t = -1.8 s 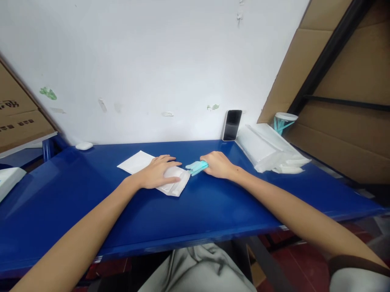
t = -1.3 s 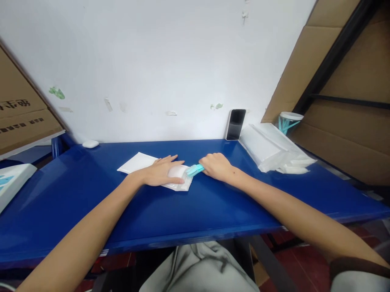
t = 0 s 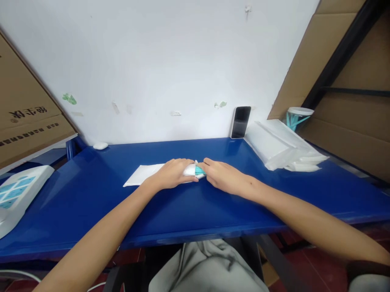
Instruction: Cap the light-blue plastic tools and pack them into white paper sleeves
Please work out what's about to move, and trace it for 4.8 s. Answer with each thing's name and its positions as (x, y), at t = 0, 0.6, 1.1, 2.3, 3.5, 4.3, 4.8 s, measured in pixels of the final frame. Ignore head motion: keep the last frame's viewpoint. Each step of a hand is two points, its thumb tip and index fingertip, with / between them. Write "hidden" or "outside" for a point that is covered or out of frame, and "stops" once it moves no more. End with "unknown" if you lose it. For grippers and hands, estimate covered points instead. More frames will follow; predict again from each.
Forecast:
left hand: (199, 180)/(196, 166) (198, 177)/(189, 173) (197, 174)/(191, 169) (195, 174)/(190, 165) (198, 175)/(199, 169) (203, 176)/(208, 175) (200, 176)/(201, 176)
right hand: (207, 173)/(201, 171) (205, 175)/(194, 172) (205, 166)/(200, 161) (204, 168)/(204, 168) (198, 173)/(200, 168) (203, 168)/(203, 164) (202, 168)/(203, 164)

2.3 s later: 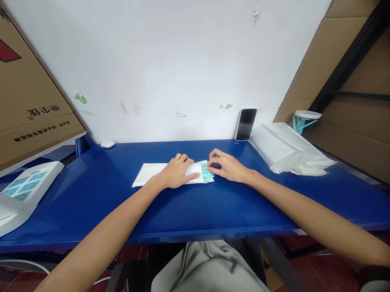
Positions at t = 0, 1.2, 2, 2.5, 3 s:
left hand: (200, 175)/(194, 166) (203, 175)/(203, 169) (208, 177)/(212, 176) (205, 177)/(206, 177) (203, 192)/(204, 162)

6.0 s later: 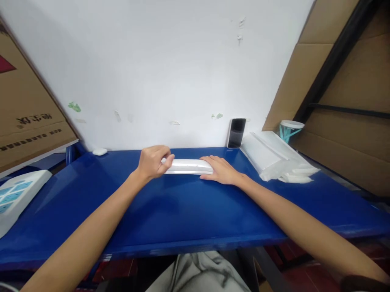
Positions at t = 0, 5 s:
left hand: (171, 154)/(168, 157) (155, 160)/(158, 158)

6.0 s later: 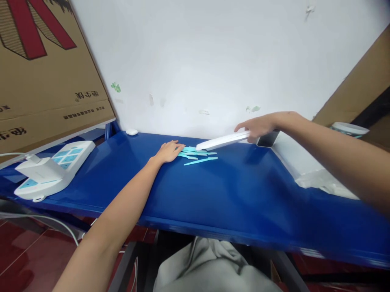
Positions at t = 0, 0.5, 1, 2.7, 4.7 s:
bunch of light-blue plastic tools: (196, 154) (196, 154) (196, 154) (200, 154) (180, 156)
white paper sleeve: (227, 140) (235, 119) (266, 202) (137, 148) (137, 148)
white paper sleeve: (300, 159) (300, 159) (300, 159) hidden (234, 160)
left hand: (184, 145)/(186, 147) (184, 140)/(184, 135) (246, 190)/(258, 154) (190, 149)/(194, 148) (214, 153)/(226, 155)
right hand: (249, 142)/(236, 135) (250, 139)/(243, 123) (228, 177)/(225, 158) unknown

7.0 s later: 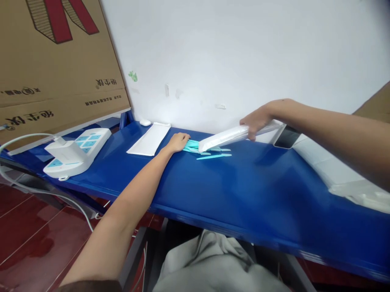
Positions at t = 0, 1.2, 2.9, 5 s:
white paper sleeve: hidden (256, 134) (269, 128) (148, 136)
white paper sleeve: (338, 166) (338, 166) (338, 166) (336, 176)
left hand: (188, 135)/(191, 140) (191, 133)/(193, 140) (190, 131)/(192, 138) (204, 136)/(201, 135)

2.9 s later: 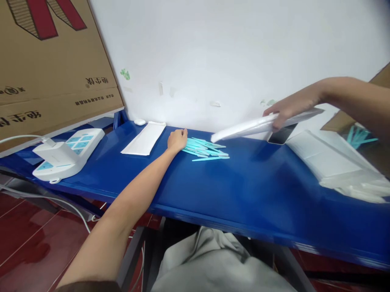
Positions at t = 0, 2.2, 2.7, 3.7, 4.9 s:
white paper sleeve: (262, 125) (143, 136) stops
white paper sleeve: (326, 157) (327, 169) (256, 185) stops
left hand: (185, 130)/(187, 136) (199, 134)/(196, 133) (200, 160)/(200, 136) (199, 146)/(195, 137) (204, 139)/(203, 137)
right hand: (268, 123)/(269, 117) (322, 159)/(321, 164) (242, 157)/(242, 159) (200, 136)/(198, 138) (201, 155)/(202, 157)

